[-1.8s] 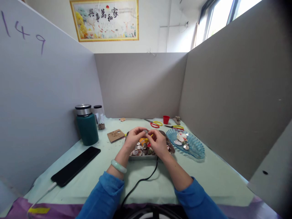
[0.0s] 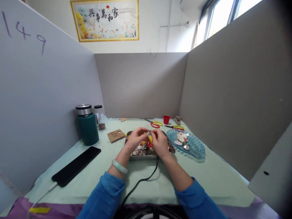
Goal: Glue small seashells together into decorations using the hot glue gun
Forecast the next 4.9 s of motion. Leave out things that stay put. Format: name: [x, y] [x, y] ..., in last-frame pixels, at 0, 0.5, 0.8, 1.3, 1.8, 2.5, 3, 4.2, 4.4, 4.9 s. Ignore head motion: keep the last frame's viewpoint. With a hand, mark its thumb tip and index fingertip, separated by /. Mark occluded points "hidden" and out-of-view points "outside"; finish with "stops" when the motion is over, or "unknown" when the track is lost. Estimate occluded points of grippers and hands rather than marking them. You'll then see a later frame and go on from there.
yellow hot glue gun: [151, 140] [151, 140] [151, 140] [151, 140] [151, 140] [150, 139] hidden [150, 132] stops
small seashell decoration: [148, 133] [150, 131] [150, 131] [150, 132] [150, 132] [139, 128] [139, 128] [136, 127] stops
left hand: [150, 135]/[148, 132] [147, 133]/[148, 132] [150, 134]/[147, 134] [150, 134]/[148, 133] [149, 133]/[148, 133] [139, 128]/[138, 129] [139, 128]/[137, 129] [137, 126]/[136, 126] stops
right hand: [153, 133]/[151, 135] [153, 132]/[153, 130] [152, 132]/[153, 130] [150, 132]/[152, 132] [150, 132]/[151, 132] [150, 145]/[154, 139] unknown

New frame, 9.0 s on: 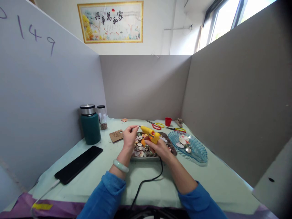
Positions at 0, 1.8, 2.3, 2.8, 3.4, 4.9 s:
yellow hot glue gun: [151, 134] [164, 129] [161, 129] stops
small seashell decoration: [138, 127] [148, 134] stops
left hand: [139, 127]/[138, 127] [148, 131]/[152, 131] [150, 134]/[150, 132] stops
right hand: [145, 140]/[145, 141] [154, 134]/[156, 134] [153, 134]/[153, 134] stops

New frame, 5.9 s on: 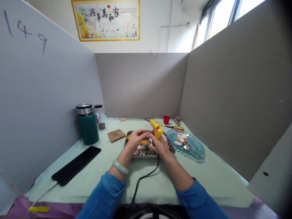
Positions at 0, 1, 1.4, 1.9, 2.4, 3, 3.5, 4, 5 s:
left hand: [149, 134]/[151, 132] [148, 132]/[146, 132] [149, 133]/[146, 133] [145, 134]/[145, 134] [145, 131]/[144, 132] [149, 136]/[147, 137] [148, 142]/[150, 143] [151, 149]/[151, 149] [146, 133]/[146, 132]

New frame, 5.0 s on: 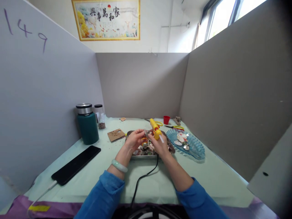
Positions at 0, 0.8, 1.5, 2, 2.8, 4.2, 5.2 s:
yellow hot glue gun: [156, 128] [152, 132] [151, 132] [151, 132] [155, 129] [158, 130] [158, 130]
small seashell decoration: [146, 133] [138, 128] [137, 128] [137, 128] [147, 133] [150, 133] [149, 134]
left hand: [146, 132]/[146, 131] [139, 128]/[139, 127] [139, 128]/[137, 127] [139, 127]/[137, 127] [147, 133]/[144, 133] [147, 133]/[148, 133] [146, 135]/[148, 136]
right hand: [150, 134]/[150, 132] [147, 135]/[144, 139] [146, 135]/[144, 140] [146, 136]/[144, 139] [149, 135]/[149, 133] [151, 132]/[152, 133] [150, 133]/[151, 133]

